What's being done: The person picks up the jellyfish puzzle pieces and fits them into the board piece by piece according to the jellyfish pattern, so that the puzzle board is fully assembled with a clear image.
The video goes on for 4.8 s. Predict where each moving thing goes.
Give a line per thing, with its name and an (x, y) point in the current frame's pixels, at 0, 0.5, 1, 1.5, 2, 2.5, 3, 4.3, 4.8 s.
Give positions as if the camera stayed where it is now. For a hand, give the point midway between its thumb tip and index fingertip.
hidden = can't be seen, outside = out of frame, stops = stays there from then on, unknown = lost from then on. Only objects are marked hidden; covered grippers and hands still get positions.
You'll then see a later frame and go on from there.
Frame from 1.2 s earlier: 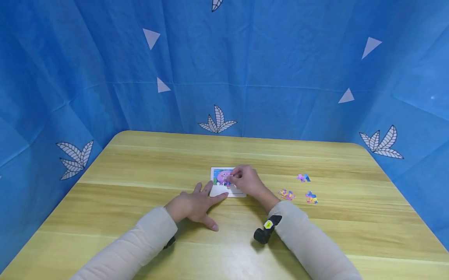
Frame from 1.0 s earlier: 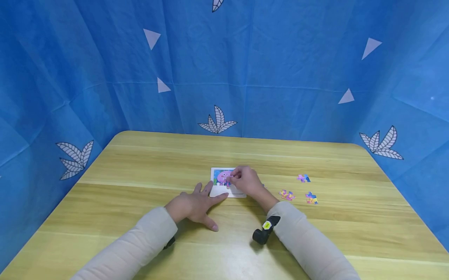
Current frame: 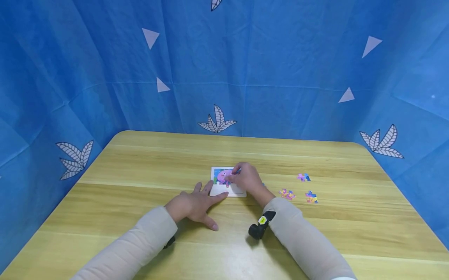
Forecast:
right hand: (231, 176) (233, 176) (233, 175) (240, 172) (258, 168) (274, 166) (289, 167) (303, 174) (306, 173)

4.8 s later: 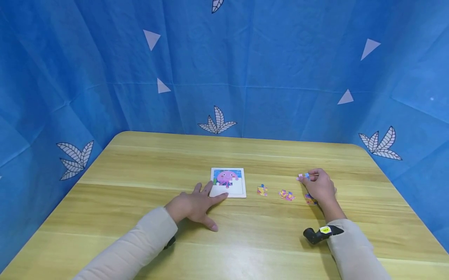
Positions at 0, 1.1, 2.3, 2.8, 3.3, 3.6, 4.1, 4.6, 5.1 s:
pink and blue puzzle piece: (304, 177) (283, 176) (246, 180) (239, 178) (238, 179) stops
right hand: (305, 174) (284, 173) (246, 177) (239, 177) (238, 178) (238, 177) (239, 178) (244, 175) (259, 178)

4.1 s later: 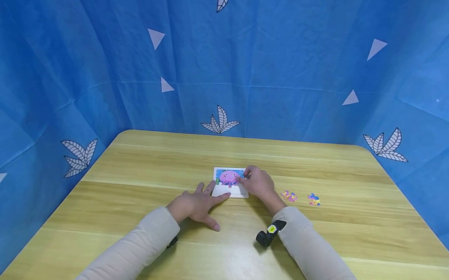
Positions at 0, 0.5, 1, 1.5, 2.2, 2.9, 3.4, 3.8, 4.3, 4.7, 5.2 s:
mostly yellow corner puzzle piece: (265, 190) (265, 190) (265, 190) (265, 190) (265, 189) (264, 188) (258, 186) (253, 184) (242, 185) (237, 186) (230, 186)
right hand: (242, 178) (246, 175) (262, 178) (266, 188) (265, 187) (263, 188) (261, 181) (253, 179) (243, 180) (238, 180) (233, 181)

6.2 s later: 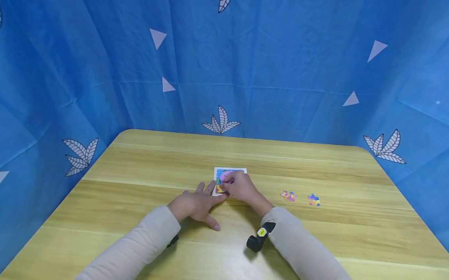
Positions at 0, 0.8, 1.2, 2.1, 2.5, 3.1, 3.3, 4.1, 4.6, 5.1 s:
right hand: (223, 186) (223, 186) (223, 183) (227, 183) (238, 176) (255, 176) (261, 178) (281, 188) (285, 195) (283, 193)

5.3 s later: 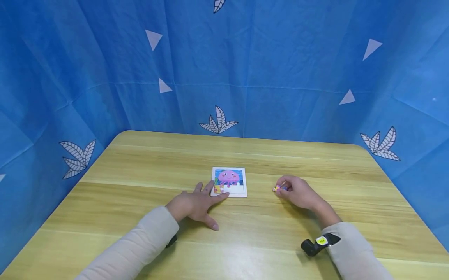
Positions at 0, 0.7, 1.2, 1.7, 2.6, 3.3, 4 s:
pink and yellow puzzle piece: (280, 189) (259, 186) (242, 185) (229, 186) stops
right hand: (277, 189) (259, 185) (242, 184) (234, 183) (232, 185) (231, 186) (234, 188)

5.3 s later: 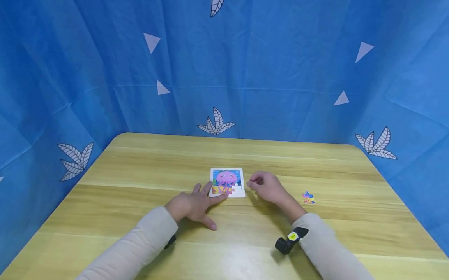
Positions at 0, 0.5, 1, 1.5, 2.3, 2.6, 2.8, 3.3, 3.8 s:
blue and yellow corner puzzle piece: (309, 198) (309, 198) (309, 198) (309, 198) (307, 194) (302, 194) (297, 193) (284, 191) (265, 190)
right hand: (250, 183) (274, 181) (294, 184) (303, 192) (304, 195) (300, 191) (296, 188) (284, 185) (265, 186)

